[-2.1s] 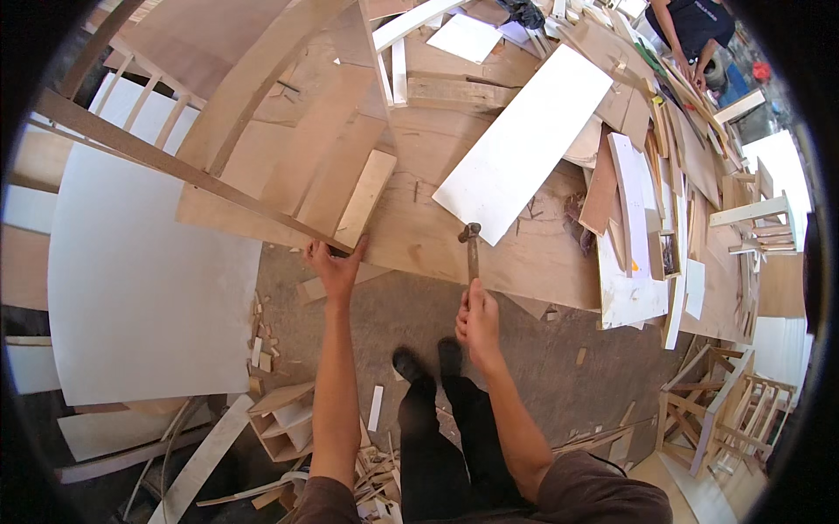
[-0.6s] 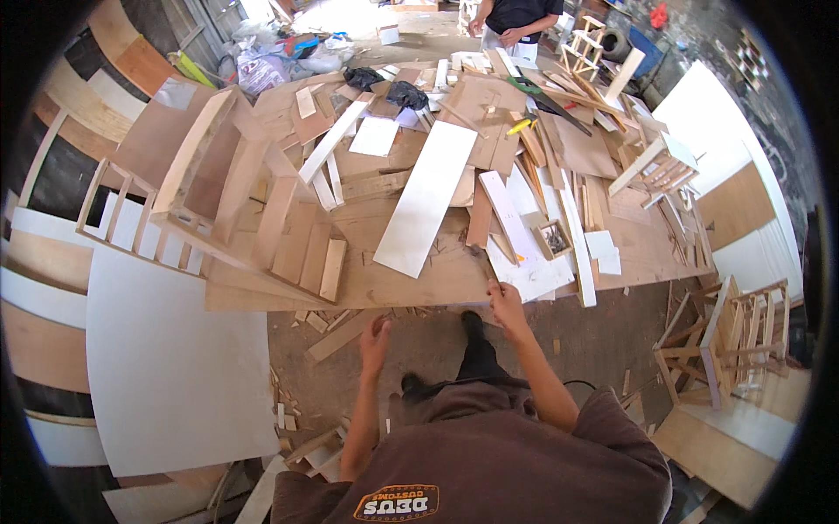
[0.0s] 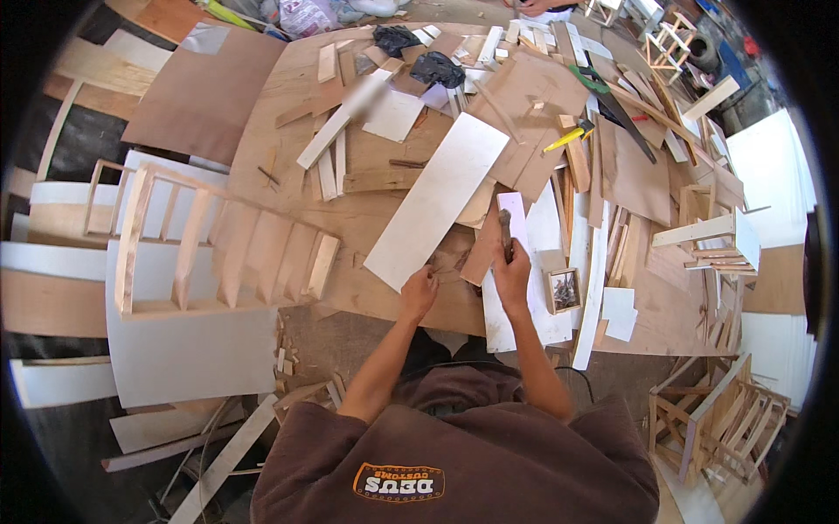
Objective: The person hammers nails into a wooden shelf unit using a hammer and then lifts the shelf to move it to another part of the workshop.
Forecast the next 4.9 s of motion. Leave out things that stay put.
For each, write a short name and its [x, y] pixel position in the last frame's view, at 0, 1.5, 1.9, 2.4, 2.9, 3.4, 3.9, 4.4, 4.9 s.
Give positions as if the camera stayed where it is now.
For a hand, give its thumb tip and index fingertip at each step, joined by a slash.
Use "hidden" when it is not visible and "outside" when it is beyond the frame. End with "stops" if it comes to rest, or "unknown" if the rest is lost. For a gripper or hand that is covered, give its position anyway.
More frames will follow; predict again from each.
hammer with wooden handle: [506, 236] [443, 302] [433, 379] [362, 340] [379, 280] [373, 264] [360, 248] [351, 246] [348, 244]
small metal nail: hidden [393, 334] [366, 378] [336, 362] [345, 286] [338, 246] [344, 245] hidden hidden
left hand: [438, 277]/[431, 268] [396, 328]/[397, 325] [361, 379]/[360, 372] [338, 366]/[339, 357] [348, 286]/[345, 283] [338, 248]/[335, 247] stops
right hand: [496, 238]/[502, 254] [435, 315]/[439, 320] [423, 389]/[431, 392] [360, 354]/[370, 356] [377, 291]/[386, 295] [370, 273]/[377, 279] [357, 255]/[368, 261] [350, 253]/[358, 255] [350, 251]/[356, 252]

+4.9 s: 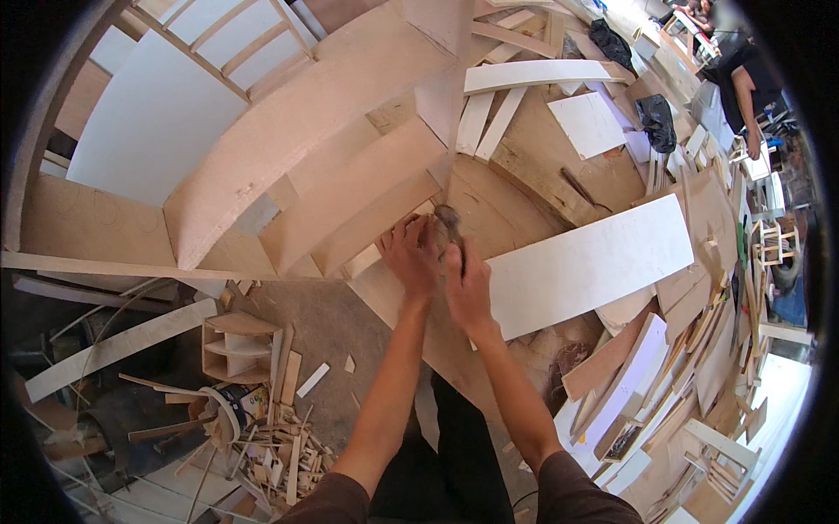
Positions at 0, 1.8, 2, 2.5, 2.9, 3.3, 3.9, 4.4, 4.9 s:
hammer with wooden handle: [452, 233] [462, 240] [441, 237] [441, 236] [472, 243] [475, 261] [452, 240] [458, 236] [510, 269]
left hand: [429, 225]/[426, 219] [428, 226]/[425, 219] [430, 225]/[426, 220] [425, 233]/[425, 223] [432, 235]/[421, 225] [380, 293]/[334, 287] [355, 263]/[350, 263] stops
right hand: [452, 247]/[453, 251] [449, 249]/[454, 258] [445, 246]/[453, 256] [445, 248]/[451, 259] [464, 259]/[461, 260] [458, 279]/[467, 272] [453, 260]/[452, 265] [460, 259]/[461, 265] [463, 278]/[461, 277]

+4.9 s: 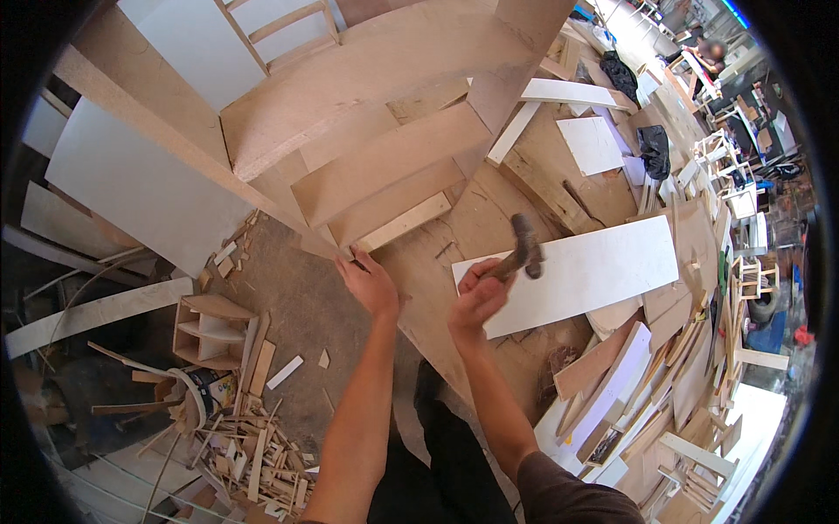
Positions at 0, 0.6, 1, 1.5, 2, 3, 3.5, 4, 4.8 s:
hammer with wooden handle: [510, 262] [455, 225] [510, 271] [444, 226] [445, 224] [443, 227] [459, 233] [441, 227] [447, 241]
right hand: [466, 266]/[461, 268] [458, 250]/[453, 260] [470, 257]/[455, 265] [457, 262]/[451, 272] [452, 244]/[441, 269] [447, 246]/[440, 262] [454, 260]/[446, 270] [449, 249]/[441, 264] [448, 267]/[433, 289]

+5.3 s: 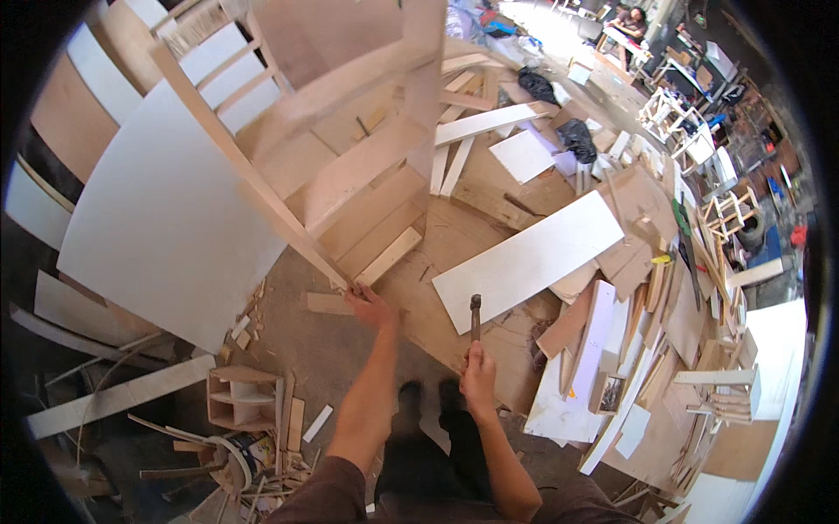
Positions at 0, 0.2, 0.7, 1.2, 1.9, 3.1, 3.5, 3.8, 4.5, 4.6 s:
hammer with wooden handle: [475, 325] [471, 325] [554, 359] [560, 347] [553, 364] [484, 348] [453, 366] [444, 360] [452, 328] [450, 322]
small metal nail: hidden hidden hidden hidden hidden [413, 362] [383, 358] [379, 338] [361, 284] [362, 284]
left hand: [359, 282]/[346, 286] [363, 297]/[353, 297] [419, 342]/[423, 337] [459, 346]/[457, 321] [499, 318]/[493, 316] [416, 362]/[414, 357] [381, 359]/[379, 355] [380, 338]/[375, 338] [369, 284]/[361, 284] [370, 284]/[362, 283]
right hand: [474, 342]/[466, 358] [475, 345]/[465, 362] [545, 349]/[536, 362] [553, 344]/[547, 354] [546, 355]/[538, 370] [478, 357]/[480, 363] [439, 374]/[442, 379] [435, 368]/[440, 373] [443, 334]/[441, 338] [440, 328]/[439, 331]

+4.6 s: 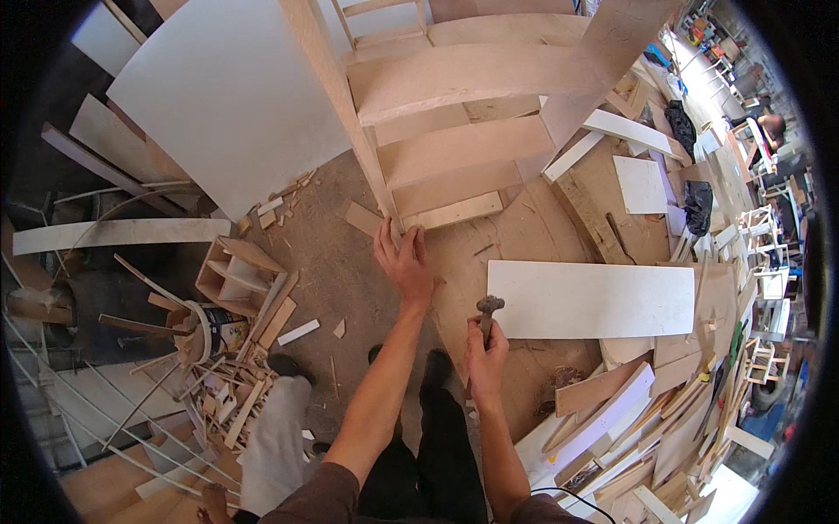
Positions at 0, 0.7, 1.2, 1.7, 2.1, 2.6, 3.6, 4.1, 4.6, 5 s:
hammer with wooden handle: [486, 322] [469, 288] [454, 252] [451, 247] [436, 245] [436, 247] [438, 243] [432, 245] [433, 241] [442, 243]
right hand: [473, 323]/[470, 324] [460, 290]/[460, 287] [447, 259]/[455, 244] [439, 255]/[447, 235] [437, 255]/[444, 236] [437, 256]/[444, 238] [443, 252]/[449, 235] [437, 251]/[439, 236] [436, 249]/[436, 238] [443, 253]/[445, 239]

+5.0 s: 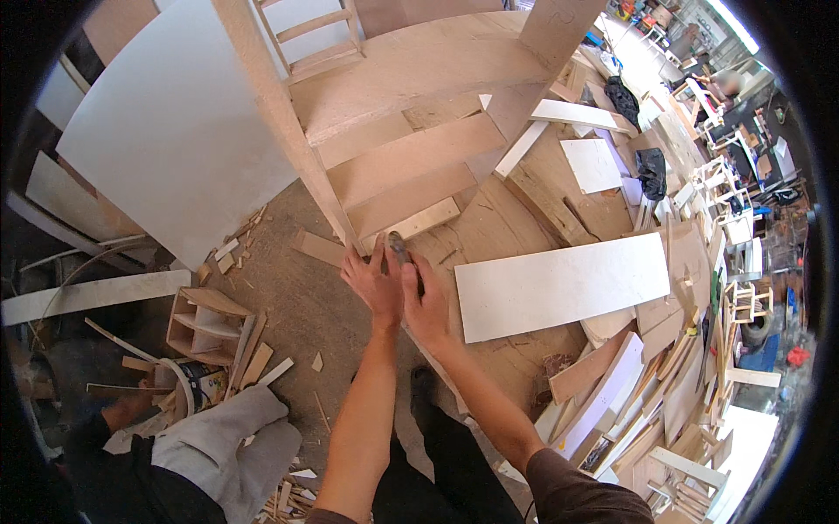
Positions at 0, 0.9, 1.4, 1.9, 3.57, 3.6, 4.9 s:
hammer with wooden handle: [402, 257] [430, 270] [412, 266] [414, 254] [438, 252] [450, 256] [395, 261]
left hand: [385, 253]/[380, 236] [386, 252]/[378, 236] [379, 256]/[353, 239] [366, 258]/[349, 235] [352, 258]/[347, 235] [353, 259]/[348, 236] [351, 259]/[358, 240]
right hand: [406, 267]/[405, 252] [422, 279]/[426, 268] [415, 281]/[416, 276] [415, 274]/[419, 278] [428, 274]/[416, 282] [438, 277]/[421, 285] [410, 284]/[413, 295]

